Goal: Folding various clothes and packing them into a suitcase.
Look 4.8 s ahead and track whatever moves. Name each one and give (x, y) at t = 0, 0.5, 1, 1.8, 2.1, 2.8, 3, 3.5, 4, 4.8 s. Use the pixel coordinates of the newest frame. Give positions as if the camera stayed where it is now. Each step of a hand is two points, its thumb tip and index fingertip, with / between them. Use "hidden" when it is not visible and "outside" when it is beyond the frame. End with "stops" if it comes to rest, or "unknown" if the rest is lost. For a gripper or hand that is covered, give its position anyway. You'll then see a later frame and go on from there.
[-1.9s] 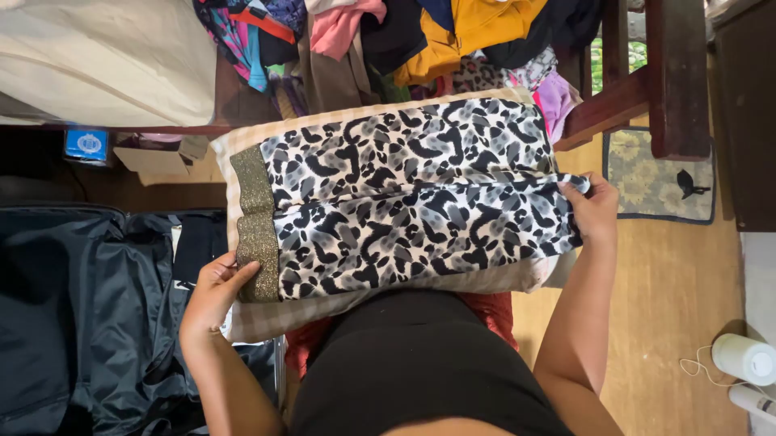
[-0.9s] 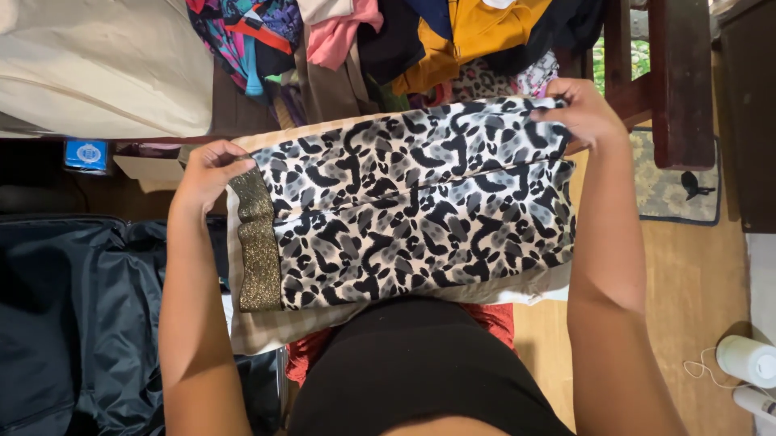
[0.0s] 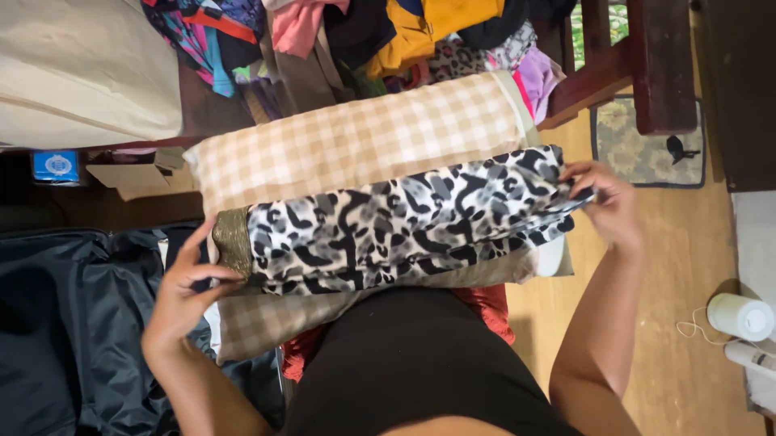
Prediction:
leopard-print garment with gold waistband: (400, 226) (389, 229) (397, 222) (391, 220) (387, 221) (339, 232) (327, 235) (326, 240) (330, 234) (434, 203)
left hand: (238, 287)/(237, 272) (247, 303)/(245, 286) (251, 246)/(205, 226) (243, 261)/(213, 214) (361, 224)/(359, 197) (354, 224)/(383, 189) (350, 232)/(340, 196) (326, 258)/(302, 191) (380, 286)/(352, 201) (497, 267)/(465, 160)
right hand: (577, 206)/(574, 196) (524, 188)/(519, 184) (341, 266)/(329, 212) (542, 162)/(563, 142) (537, 185)/(544, 178) (386, 240)/(387, 189) (348, 273)/(338, 223) (362, 257)/(356, 201) (419, 213)/(449, 165) (510, 176)/(531, 116)

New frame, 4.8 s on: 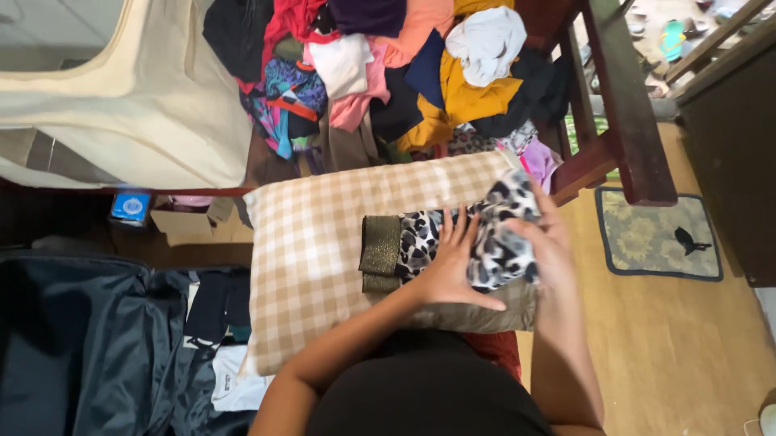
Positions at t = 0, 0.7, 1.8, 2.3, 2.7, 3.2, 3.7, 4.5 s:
leopard-print garment with gold waistband: (446, 246) (418, 244) (416, 247) (405, 244) (267, 235) (220, 335) outside (222, 411)
left hand: (500, 307)/(473, 213) (385, 223)/(400, 235) (417, 283)/(409, 224) (354, 253)/(321, 217) (266, 353)/(255, 278) (199, 358)/(203, 346) outside (207, 422)/(215, 419)
right hand: (509, 224)/(526, 180) (387, 254)/(392, 221) (452, 241)/(478, 202) (414, 243)/(418, 200) (281, 282)/(238, 243) (237, 364)/(199, 358) (271, 316)/(273, 302) (281, 325)/(283, 309)

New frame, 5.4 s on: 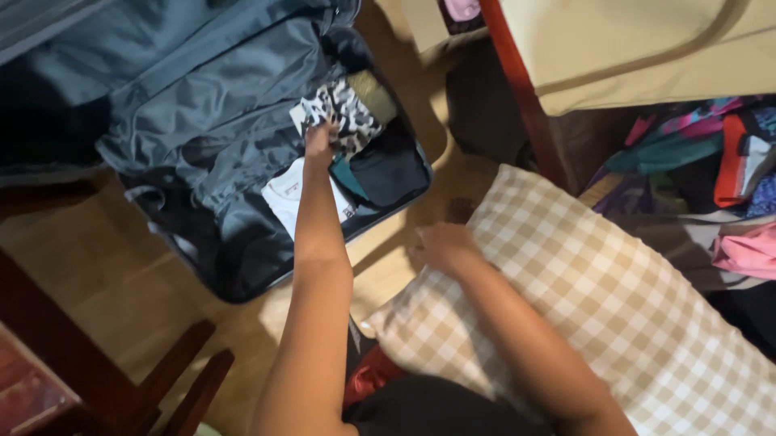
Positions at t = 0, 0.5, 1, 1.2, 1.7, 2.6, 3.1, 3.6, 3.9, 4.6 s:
leopard-print garment with gold waistband: (347, 113) (368, 111) stops
beige gingham pillow: (564, 315) (564, 315) (582, 372) (578, 369) (557, 370) (606, 385) stops
left hand: (333, 127)/(328, 118) (345, 148)/(325, 136) (567, 215)/(583, 201) (668, 287)/(688, 276) outside (737, 336)/(737, 339) (746, 360)/(749, 356) outside outside (616, 253)/(618, 247)
right hand: (412, 250)/(421, 236) (409, 247)/(421, 235) (609, 225)/(627, 222) (675, 293)/(658, 302) (671, 350)/(662, 347) outside outside outside outside outside

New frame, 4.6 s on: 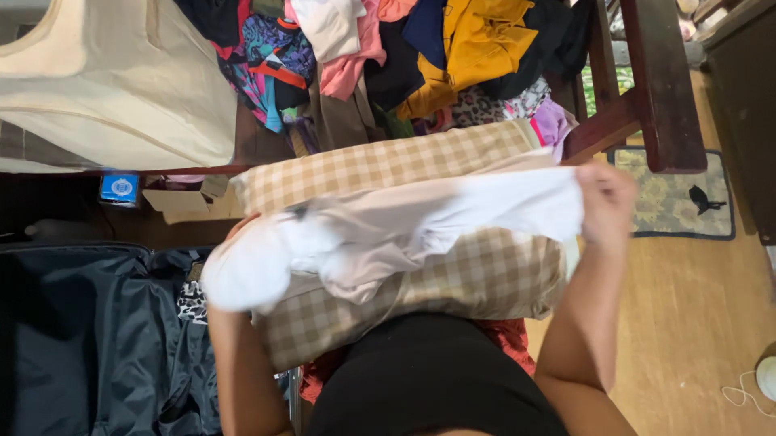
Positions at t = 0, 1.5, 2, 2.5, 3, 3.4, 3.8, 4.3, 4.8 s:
white T-shirt with checked pocket: (388, 233) (409, 211) (404, 221) (394, 225) (398, 218) (377, 179) (391, 180) (396, 232) (387, 197)
left hand: (216, 244)/(236, 230) (285, 241)/(261, 215) (276, 298)/(280, 275) (253, 326)/(241, 273) (222, 297)/(227, 295) (205, 176)/(205, 167) (162, 278)/(129, 266) (282, 365)/(293, 334) (220, 228)/(217, 212)
right hand: (580, 169)/(576, 179) (539, 195)/(551, 178) (551, 211)/(549, 202) (537, 284)/(529, 277) (537, 258)/(529, 258) (556, 134)/(552, 139) (706, 195)/(691, 167) (596, 265)/(602, 254) (526, 153)/(530, 135)

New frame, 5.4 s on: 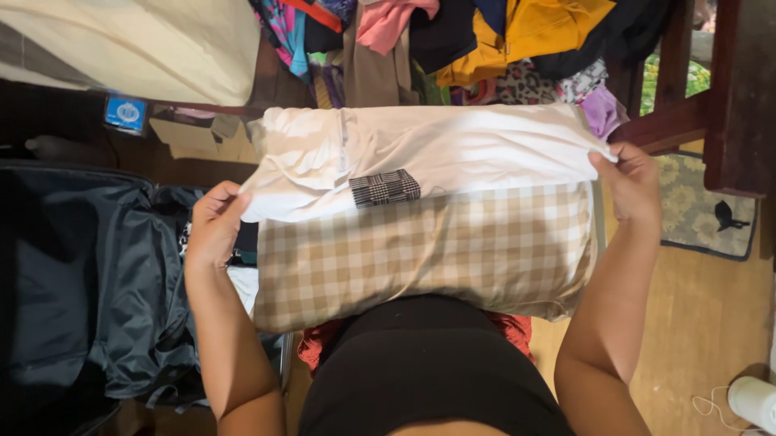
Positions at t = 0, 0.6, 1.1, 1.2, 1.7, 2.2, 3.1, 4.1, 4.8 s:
white T-shirt with checked pocket: (424, 155) (416, 172) (398, 167) (409, 167) (390, 166) (403, 171) (433, 167) (449, 165) (439, 160)
left hand: (247, 195)/(247, 196) (238, 230)/(238, 231) (237, 260)/(233, 243) (242, 255)/(250, 251) (253, 246)/(222, 223) (251, 245)/(245, 238) (437, 215)/(433, 211) (448, 236)/(442, 220) (449, 223)/(465, 204)
right hand: (590, 158)/(599, 158) (586, 196)/(590, 184) (530, 160)/(567, 121) (458, 160)/(474, 113) (294, 164)/(278, 134) (309, 118)/(310, 107) (573, 152)/(572, 144) (598, 190)/(592, 183) (590, 155)/(615, 133)

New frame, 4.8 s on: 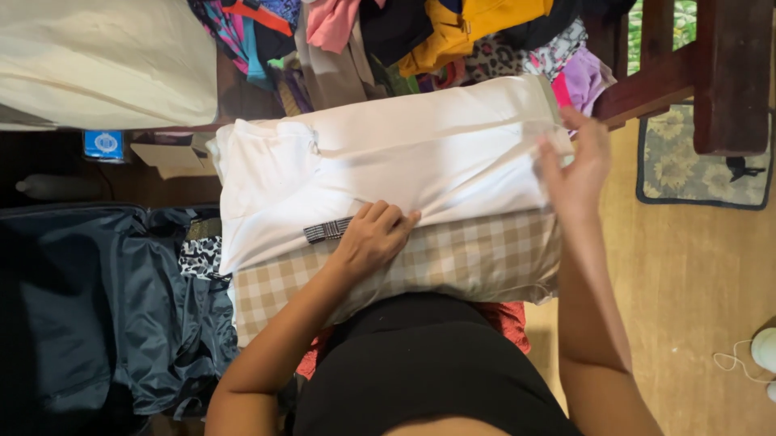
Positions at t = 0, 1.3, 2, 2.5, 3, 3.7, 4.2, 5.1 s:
white T-shirt with checked pocket: (388, 167) (360, 176) (380, 181) (376, 186) (378, 183) (370, 182) (375, 184) (390, 177)
left hand: (407, 230)/(418, 209) (201, 266)/(205, 227) (209, 273)/(211, 245) (171, 276)/(168, 254) (234, 252)/(259, 240) (187, 236)/(257, 227) (253, 257)/(250, 224) (366, 224)/(360, 184)
right hand: (541, 141)/(562, 116) (556, 197)/(535, 164) (579, 213)/(564, 194) (489, 214)/(481, 183) (261, 174)/(265, 141) (261, 203)/(244, 197) (310, 253)/(289, 244) (539, 158)/(545, 144)

